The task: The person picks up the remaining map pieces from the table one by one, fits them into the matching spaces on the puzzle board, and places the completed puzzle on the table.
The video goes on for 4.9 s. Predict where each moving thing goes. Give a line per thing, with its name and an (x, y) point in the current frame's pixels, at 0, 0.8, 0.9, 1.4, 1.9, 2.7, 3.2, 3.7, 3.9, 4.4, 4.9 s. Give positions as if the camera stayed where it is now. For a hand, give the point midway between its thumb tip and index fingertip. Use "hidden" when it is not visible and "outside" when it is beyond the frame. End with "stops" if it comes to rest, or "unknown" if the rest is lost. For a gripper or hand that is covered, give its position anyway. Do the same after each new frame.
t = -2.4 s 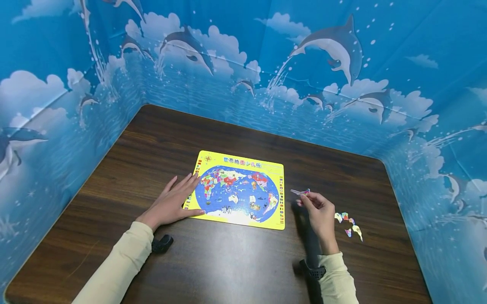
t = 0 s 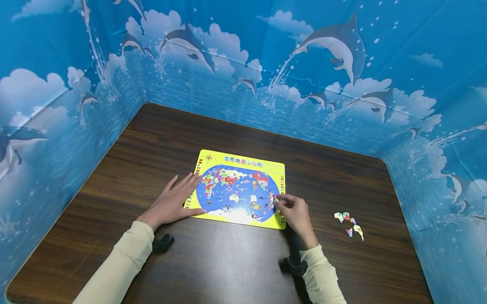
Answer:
right hand: (270, 201) (268, 200) (268, 201) (265, 203) (264, 201) (264, 201) (267, 200) (265, 204) (265, 204) (294, 200) (339, 215)

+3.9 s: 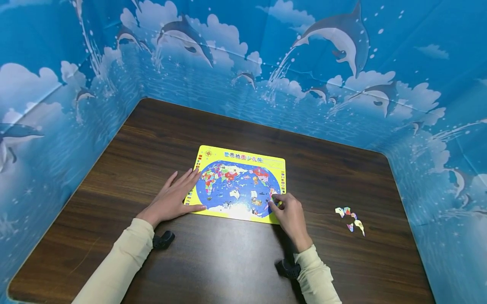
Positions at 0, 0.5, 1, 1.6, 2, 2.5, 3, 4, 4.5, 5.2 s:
red and green map piece: (347, 210) (347, 210) (347, 211) (339, 210) (337, 209) (340, 211) (342, 211) (320, 194) (285, 186) (264, 184)
pale yellow Australia map piece: (339, 211) (339, 211) (339, 211) (331, 209) (330, 209) (333, 213) stops
right hand: (265, 200) (295, 196) (340, 210) (332, 209) (332, 211) (333, 213) (335, 213) (313, 194) (280, 183) (259, 183)

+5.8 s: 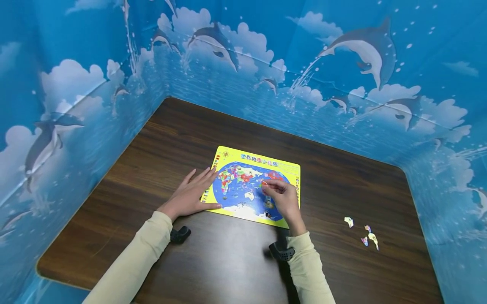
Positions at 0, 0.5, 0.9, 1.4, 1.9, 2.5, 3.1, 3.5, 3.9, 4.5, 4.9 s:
red and green map piece: (264, 185) (238, 187) (225, 185) stops
right hand: (257, 185) (233, 185) (221, 184) (220, 186) (218, 185) (232, 183) (332, 210) (342, 223) stops

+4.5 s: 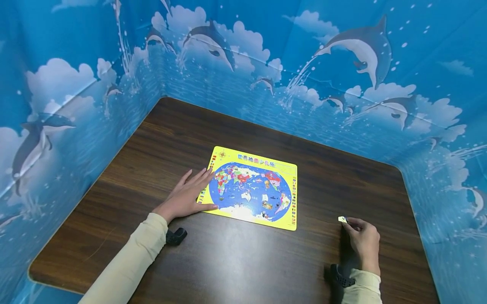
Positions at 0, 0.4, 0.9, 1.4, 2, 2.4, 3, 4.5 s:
pale yellow Australia map piece: (342, 220) (343, 220) (342, 219) (336, 217) (337, 215) (337, 216) (338, 217) (314, 204)
right hand: (341, 223) (342, 225) (342, 225) (340, 225) (335, 218) (334, 220) (335, 222) (308, 206)

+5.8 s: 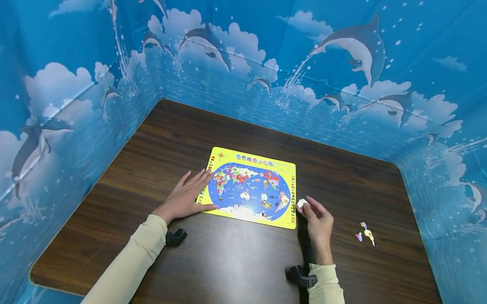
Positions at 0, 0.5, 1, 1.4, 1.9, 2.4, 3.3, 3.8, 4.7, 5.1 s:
pale yellow Australia map piece: (301, 203) (285, 195) (269, 192) (247, 192) stops
right hand: (300, 201) (284, 194) (265, 191) (244, 191) (242, 192) (239, 195) (258, 190) (357, 229) (356, 236) (356, 235)

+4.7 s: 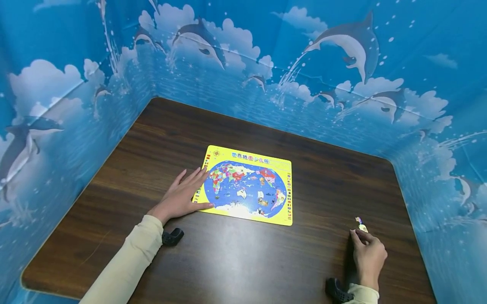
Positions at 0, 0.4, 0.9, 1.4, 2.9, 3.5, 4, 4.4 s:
small pink and blue map piece: (354, 232) (354, 230) (351, 227) (308, 204) (245, 190) (214, 190) stops
right hand: (351, 232) (351, 231) (345, 227) (305, 204) (241, 190) (209, 190) stops

